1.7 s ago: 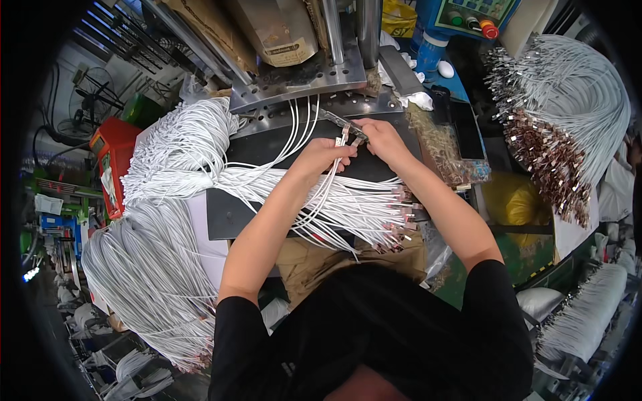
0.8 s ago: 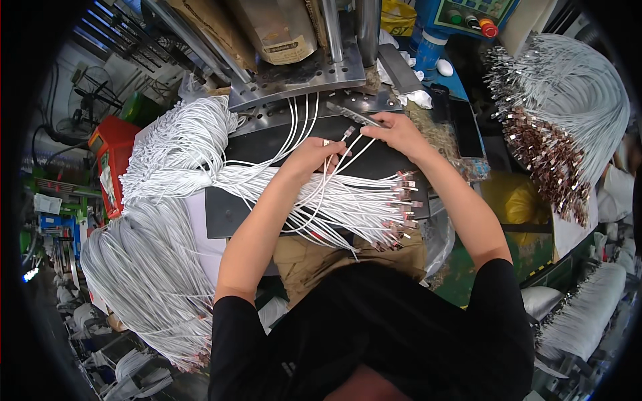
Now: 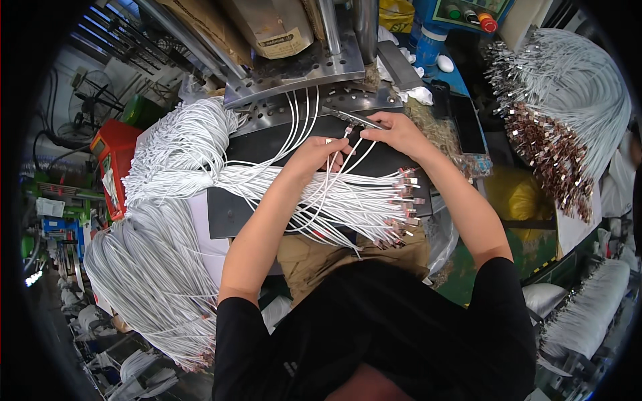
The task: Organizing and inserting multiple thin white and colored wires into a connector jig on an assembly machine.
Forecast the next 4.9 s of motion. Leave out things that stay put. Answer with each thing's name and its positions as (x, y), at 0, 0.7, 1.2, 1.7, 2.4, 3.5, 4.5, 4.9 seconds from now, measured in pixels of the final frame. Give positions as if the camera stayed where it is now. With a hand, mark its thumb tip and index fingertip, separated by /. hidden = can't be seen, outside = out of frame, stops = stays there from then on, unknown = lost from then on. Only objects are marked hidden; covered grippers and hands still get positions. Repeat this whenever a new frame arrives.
metal connector jig bar: (355, 118) (357, 120) (354, 132) (349, 132) (349, 131) (347, 141) (331, 121) hidden
set of four white cables: (300, 121) (300, 121) (300, 121) (300, 121) (300, 121) (282, 115) hidden hidden
set of four white cables: (336, 165) (338, 163) (342, 172) (342, 174) (342, 174) (342, 178) (328, 158) (299, 95)
left hand: (346, 140)/(350, 152) (335, 148)/(337, 157) (340, 146)/(335, 159) (343, 146)/(336, 161) (341, 155)/(333, 155) (306, 115)/(309, 122) (345, 183)/(341, 179) (320, 100)/(308, 107)
right hand: (364, 134)/(362, 125) (363, 135)/(363, 124) (364, 150)/(362, 138) (364, 151)/(363, 140) (364, 150)/(361, 138) (314, 40)/(325, 26) (363, 124)/(363, 115) (324, 34)/(332, 29)

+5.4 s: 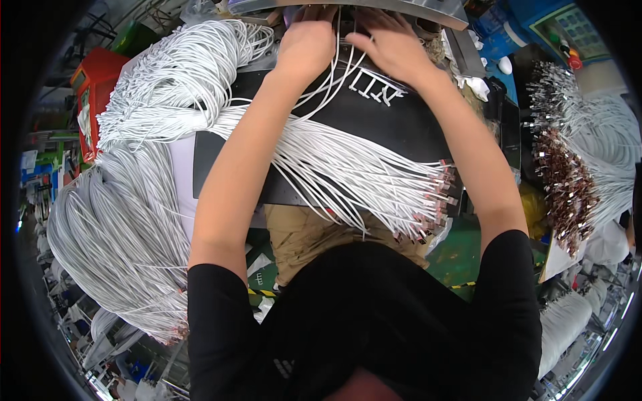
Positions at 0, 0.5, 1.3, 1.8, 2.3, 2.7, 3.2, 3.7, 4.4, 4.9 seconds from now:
set of four white cables: (336, 65) (355, 63) (349, 71) stops
set of four white cables: hidden hidden hidden hidden hidden hidden (412, 141) (388, 128) (399, 121) (387, 155)
white plastic molding runner: (376, 86) (376, 86) (376, 86) (376, 86) (376, 86) (465, 152) hidden hidden hidden hidden
left hand: (337, 31)/(330, 22) (342, 45)/(336, 32) (251, 199)/(258, 200) (253, 199)/(259, 203) (330, 213)/(333, 212) (297, 129)/(295, 109) (346, 144)/(328, 133) (318, 107)/(319, 109) (358, 102)/(342, 106) (386, 145)/(390, 159)
right hand: (357, 29)/(361, 7) (379, 27)/(388, 16) (414, 231)/(423, 210) (415, 224)/(426, 204) (481, 169)/(473, 163) (479, 148)/(474, 144) (457, 191)/(475, 172) (389, 110)/(387, 82) (415, 133)/(415, 123) (431, 101)/(429, 90)

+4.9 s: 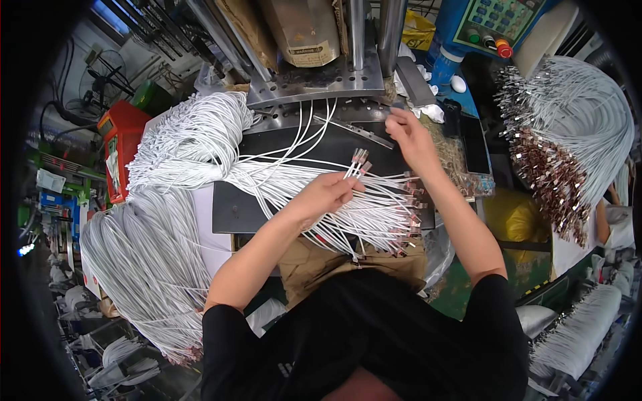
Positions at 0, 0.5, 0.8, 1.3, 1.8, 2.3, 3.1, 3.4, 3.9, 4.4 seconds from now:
metal connector jig bar: (356, 130) (346, 127) (356, 125) (355, 126) (359, 131) (366, 129) (359, 136) (354, 144) stops
set of four white cables: (313, 130) (313, 130) (313, 130) (313, 130) (313, 130) (313, 130) (313, 130) (318, 109) (325, 95) (310, 114)
set of four white cables: (341, 182) (332, 168) (342, 173) (343, 172) (345, 170) (343, 172) (343, 177) (350, 183) stops
left hand: (352, 180)/(360, 191) (344, 136)/(348, 138) (357, 148)/(357, 154) (358, 146)/(361, 154) (356, 146)/(359, 154) (344, 148)/(347, 155) (344, 147)/(348, 161) (341, 120)/(326, 116) (342, 106)/(329, 101) (311, 95)/(314, 106)
right hand: (382, 136)/(380, 127) (363, 139)/(363, 129) (370, 126)/(362, 130) (365, 139)/(361, 133) (363, 143)/(361, 135) (366, 144)/(368, 136) (365, 152)/(367, 146) (372, 128)/(378, 123) (357, 61)/(362, 52) (335, 60)/(344, 58)

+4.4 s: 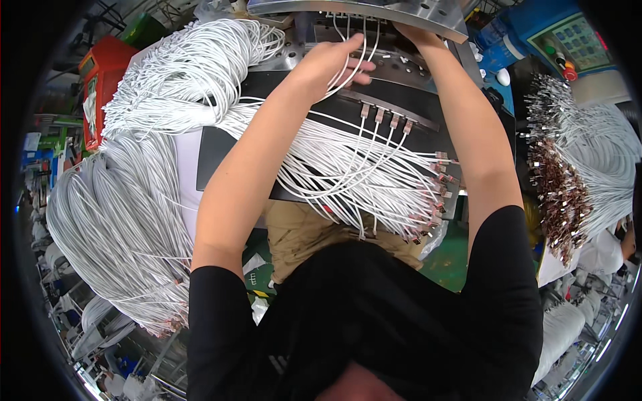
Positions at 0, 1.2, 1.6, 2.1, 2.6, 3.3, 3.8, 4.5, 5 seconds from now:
metal connector jig bar: hidden (381, 64) (412, 77) stops
metal connector jig bar: (389, 108) (389, 108) (358, 42) hidden hidden hidden hidden hidden hidden
set of four white cables: (375, 151) (380, 143) (346, 97) (357, 37) (358, 70) (373, 72) stops
left hand: (355, 37)/(352, 49) (378, 171)/(381, 158) (363, 132)/(348, 132) (378, 47)/(364, 56) (352, 30)/(353, 7) (314, 176)/(319, 192) (258, 196)/(266, 202) (250, 197)/(259, 203) (383, 166)/(387, 130)
right hand: (383, 7)/(393, 8) (424, 98)/(427, 83) (398, 55)/(398, 47) (398, 1)/(399, 0) (367, 32)/(375, 15) (513, 149)/(506, 142) (415, 234)/(420, 219) (403, 224)/(413, 206) (403, 110)/(399, 97)

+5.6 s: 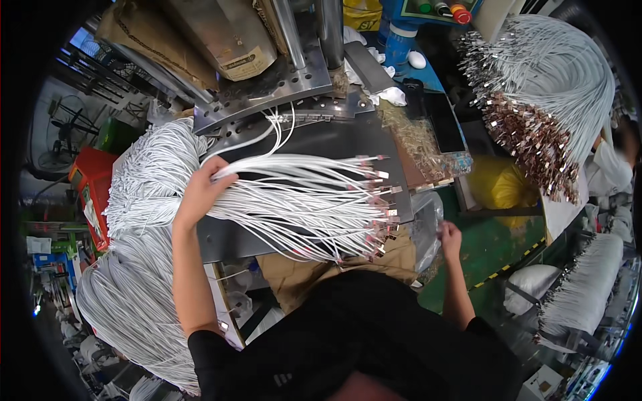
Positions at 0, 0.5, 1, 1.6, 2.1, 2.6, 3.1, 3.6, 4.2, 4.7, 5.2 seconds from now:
metal connector jig bar: (316, 117) (316, 117) (316, 117) (316, 117) (316, 117) (315, 123) (319, 127) (316, 124) (327, 120) (327, 125) (326, 139)
set of four white cables: (306, 163) (285, 125) (300, 136) (307, 157) (306, 205) (303, 172) (308, 178) (311, 176) (308, 175) (312, 175) (315, 179)
left hand: (240, 183)/(233, 176) (251, 152)/(254, 147) (261, 166)/(255, 163) (288, 178)/(281, 177) (324, 167)/(335, 171) (309, 138)/(312, 137) (322, 150)/(325, 156) (316, 147)/(321, 151) (304, 142)/(306, 149) (313, 145)/(320, 152) (313, 147)/(321, 153)
right hand: (440, 225)/(437, 228) (319, 141)/(308, 89) (346, 136)/(355, 130) (344, 149)/(350, 141) (301, 168)/(289, 157) (324, 131)/(319, 118) (331, 123)/(321, 127) (330, 134)/(325, 129) (333, 133)/(339, 127) (331, 141)/(332, 134) (329, 149)/(332, 142)

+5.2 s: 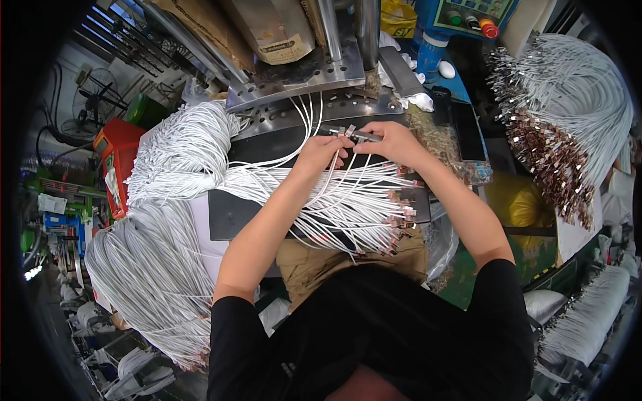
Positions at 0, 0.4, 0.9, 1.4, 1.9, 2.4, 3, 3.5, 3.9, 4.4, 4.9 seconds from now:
metal connector jig bar: (357, 134) (358, 127) (357, 131) (356, 131) (348, 139) (348, 139) (348, 139) (308, 81) hidden hidden hidden
set of four white cables: (310, 118) (310, 118) (310, 118) (310, 118) (310, 118) (290, 117) hidden hidden hidden hidden hidden
set of four white cables: (342, 170) (340, 169) (339, 172) (341, 173) (349, 178) (349, 178) (349, 178) (317, 129) (308, 89) (310, 118) (307, 122)
left hand: (343, 141)/(350, 148) (343, 140)/(350, 148) (336, 148)/(334, 160) (339, 154)/(333, 167) (330, 128)/(318, 132) (314, 105)/(306, 108) (343, 192)/(342, 180) (339, 153)/(328, 156) (322, 89)/(316, 95) (317, 83)/(312, 86) (301, 85)/(289, 68)
right hand: (358, 145)/(362, 139) (360, 140)/(362, 136) (360, 144)/(363, 137) (360, 145)/(363, 135) (362, 119)/(365, 109) (319, 45)/(326, 39) (368, 115)/(369, 101) (338, 74)/(338, 70) (326, 44)/(330, 44) (327, 56)/(328, 50) (306, 86)/(308, 71)

